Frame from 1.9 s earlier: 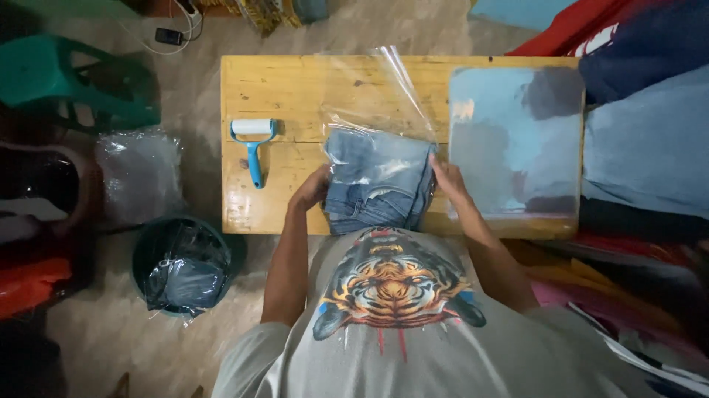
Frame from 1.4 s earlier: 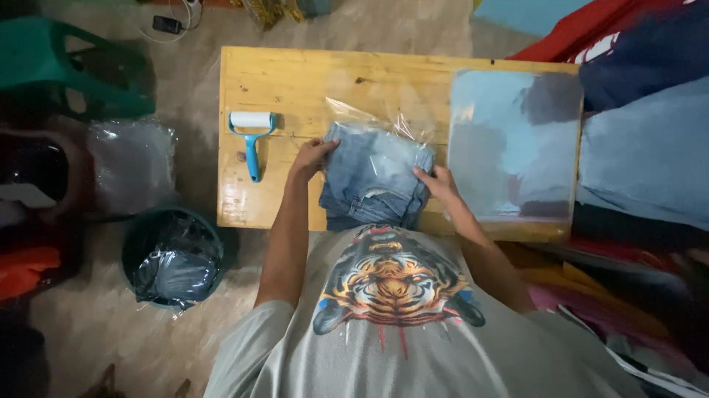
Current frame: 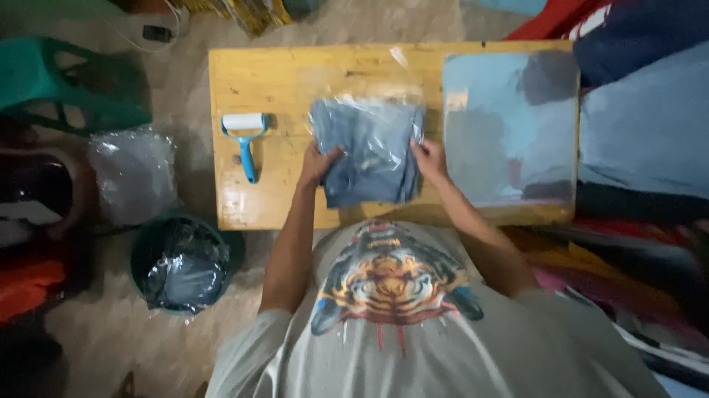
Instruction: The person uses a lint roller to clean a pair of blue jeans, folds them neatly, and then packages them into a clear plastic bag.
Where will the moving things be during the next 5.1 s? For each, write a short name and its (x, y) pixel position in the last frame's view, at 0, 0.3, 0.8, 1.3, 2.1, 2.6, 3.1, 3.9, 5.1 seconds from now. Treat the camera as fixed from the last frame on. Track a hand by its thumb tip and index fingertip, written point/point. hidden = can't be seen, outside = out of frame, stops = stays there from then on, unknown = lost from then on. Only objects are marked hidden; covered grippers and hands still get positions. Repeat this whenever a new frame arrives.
folded blue jeans: (369, 153) (369, 155) (368, 138) (372, 174) (359, 117) (361, 114) (364, 117) (351, 119) (362, 141)
clear plastic bag: (366, 122) (369, 124) (368, 115) (370, 146) (361, 99) (360, 102) (365, 106) (354, 112) (362, 131)
left hand: (347, 144)/(331, 138) (343, 163)/(322, 165) (329, 145)/(331, 157) (353, 206)/(343, 201) (322, 143)/(330, 145) (367, 140)/(371, 146) (369, 152)/(362, 157) (329, 157)/(323, 158) (308, 169)/(310, 174)
right hand: (412, 143)/(415, 154) (412, 167)/(416, 179) (397, 125)/(405, 140) (405, 194)/(406, 204) (396, 159)/(405, 160) (402, 165)/(398, 171) (417, 142)/(412, 154) (385, 148)/(402, 147) (401, 163)/(407, 171)

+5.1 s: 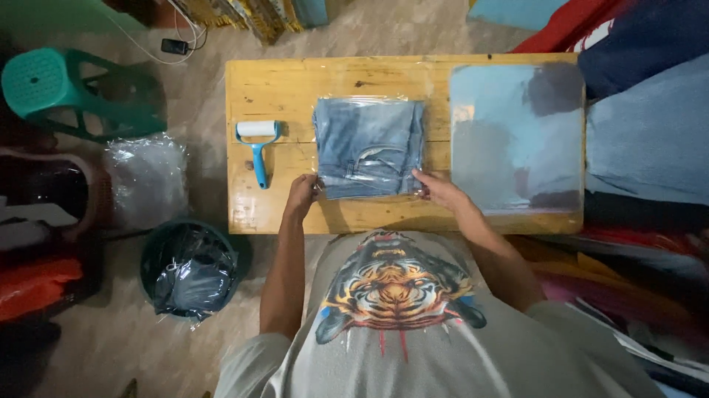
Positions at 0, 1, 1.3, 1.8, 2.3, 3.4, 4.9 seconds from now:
folded blue jeans: (369, 148) (369, 107) (370, 122) (368, 126) (367, 137) (362, 92) (365, 107)
clear plastic bag: (369, 138) (370, 116) (372, 137) (370, 141) (369, 155) (365, 107) (367, 124)
left hand: (316, 175)/(318, 180) (309, 168)/(310, 184) (324, 197)/(308, 198) (313, 180)/(314, 179) (319, 198)/(317, 204) (316, 158)/(319, 164) (315, 179)/(305, 170)
right hand: (407, 169)/(412, 178) (428, 146)/(434, 151) (437, 198)/(443, 202) (429, 178)/(428, 174) (425, 190)/(431, 192) (416, 151)/(418, 152) (431, 175)/(432, 175)

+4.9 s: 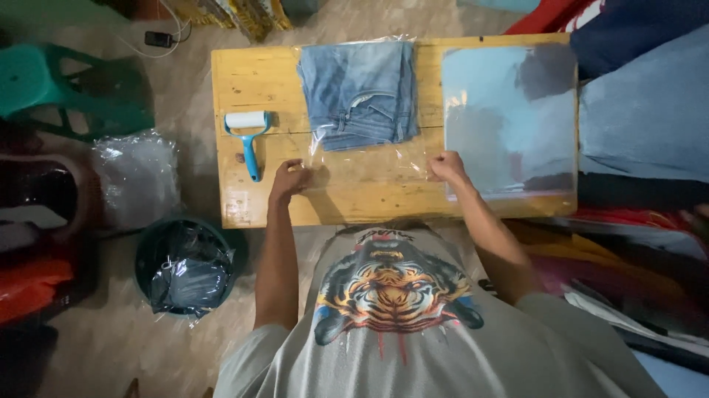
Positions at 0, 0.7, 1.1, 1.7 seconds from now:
left hand: (310, 170)/(299, 162) (307, 165)/(302, 149) (313, 177)/(323, 170) (309, 140)/(306, 155)
right hand: (427, 163)/(428, 163) (433, 149)/(435, 129) (421, 169)/(419, 163) (420, 136)/(419, 141)

